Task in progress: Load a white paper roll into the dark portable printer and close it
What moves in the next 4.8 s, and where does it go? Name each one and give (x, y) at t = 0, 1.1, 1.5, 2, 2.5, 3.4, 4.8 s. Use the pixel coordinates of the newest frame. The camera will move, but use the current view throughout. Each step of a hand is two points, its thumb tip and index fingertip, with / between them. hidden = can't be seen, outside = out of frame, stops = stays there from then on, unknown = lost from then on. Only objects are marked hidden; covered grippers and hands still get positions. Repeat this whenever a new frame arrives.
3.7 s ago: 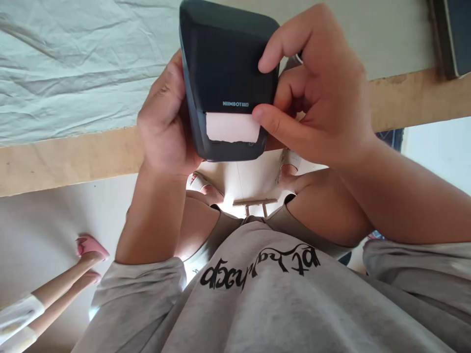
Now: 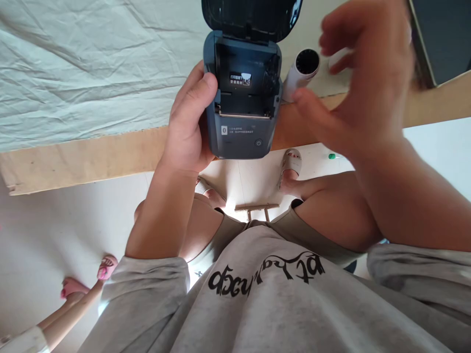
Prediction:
dark portable printer: (243, 88) (239, 106) (241, 108) (241, 97) (243, 91) (244, 97) (239, 92)
white paper roll with wide black core: (300, 75) (267, 75) (250, 74) (250, 95) (248, 104) (245, 136) (242, 126)
left hand: (211, 68)/(233, 67) (212, 66)/(241, 69) (214, 72)/(235, 65) (211, 66)/(244, 75) (242, 114)/(232, 46) (233, 99)/(231, 64) (209, 84)/(220, 90)

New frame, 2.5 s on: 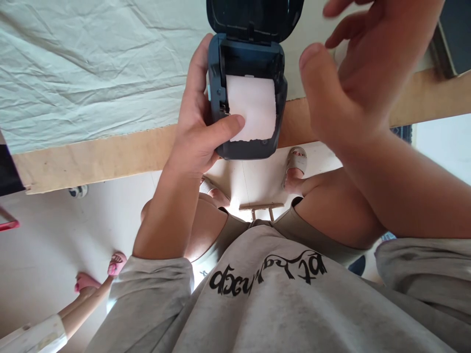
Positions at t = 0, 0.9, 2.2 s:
white paper roll with wide black core: (251, 100) (249, 134) (245, 123)
left hand: (245, 110)/(234, 39) (235, 95)/(234, 58) (211, 81)/(222, 86)
right hand: (302, 73)/(308, 21) (257, 114)/(255, 45) (267, 116)/(255, 19)

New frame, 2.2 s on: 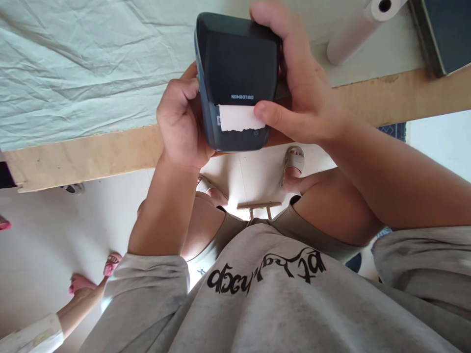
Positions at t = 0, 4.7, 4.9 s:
white paper roll with wide black core: (240, 118) (288, 47) (288, 47)
white paper roll with narrow core: (361, 31) (351, 41) (354, 45)
left hand: (206, 76)/(217, 81) (206, 55)/(226, 60) (204, 55)/(226, 62)
right hand: (262, 111)/(249, 14) (348, 64)/outside (350, 63)/(333, 25)

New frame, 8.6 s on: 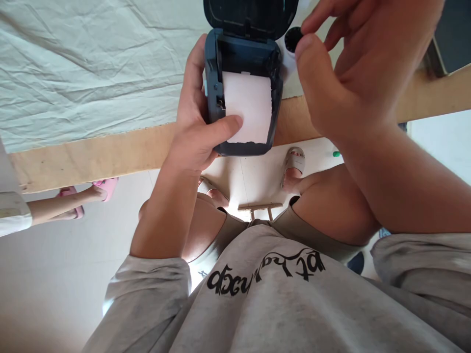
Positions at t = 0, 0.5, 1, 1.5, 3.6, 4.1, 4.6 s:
dark portable printer: (244, 83) (243, 85) (239, 88) (239, 87) (250, 92) (242, 87) hidden
white paper roll with narrow core: (247, 98) (248, 125) (243, 131) (242, 127) (254, 100) (305, 63) (352, 28)
left hand: (240, 129)/(223, 42) (235, 115)/(219, 41) (225, 112)/(226, 62) (198, 64)/(222, 66) (225, 73)/(230, 45) (213, 63)/(237, 45) unknown
right hand: (316, 41)/(309, 20) (276, 94)/(259, 64) (260, 106)/(250, 77) (264, 106)/(253, 82) (267, 116)/(253, 72) unknown

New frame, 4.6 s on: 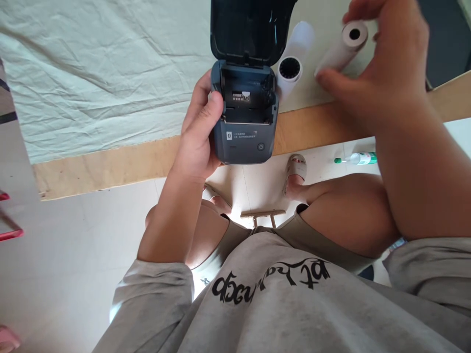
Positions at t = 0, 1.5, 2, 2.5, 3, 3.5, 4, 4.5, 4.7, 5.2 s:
dark portable printer: hidden (246, 100) (246, 101) (246, 101) (246, 101) (242, 110) (241, 105) (245, 100) (247, 105) (245, 108)
white paper roll with wide black core: (287, 78) (291, 93) (290, 91) (290, 90) (306, 71) (256, 78) (247, 115) (249, 111) (253, 132) (248, 141)
right hand: (328, 76)/(347, 11) (283, 114)/(281, 90) (283, 114)/(280, 90) (288, 113)/(281, 92) (298, 92)/(291, 36) (267, 99)/(249, 66) (259, 130)/(256, 121) (322, 51)/outside (317, 53)/outside (257, 120)/(251, 70)

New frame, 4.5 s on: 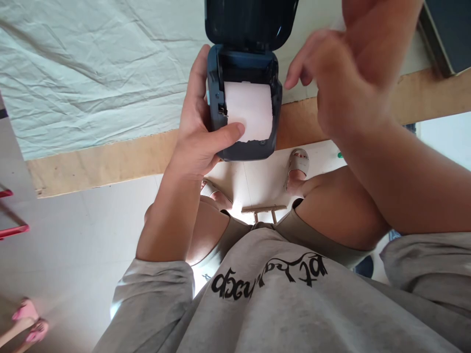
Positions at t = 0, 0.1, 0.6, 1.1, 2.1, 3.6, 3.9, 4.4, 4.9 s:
white paper roll with wide black core: (249, 104) (254, 127) (248, 136) (248, 128) (246, 130) (313, 58) (306, 63) (294, 79) (294, 79)
left hand: (245, 136)/(225, 49) (246, 133)/(222, 48) (228, 97)/(236, 75) (202, 69)/(235, 47) (202, 81)/(226, 80) (217, 80)/(230, 75) (214, 80)/(229, 61) (214, 83)/(231, 64) unknown

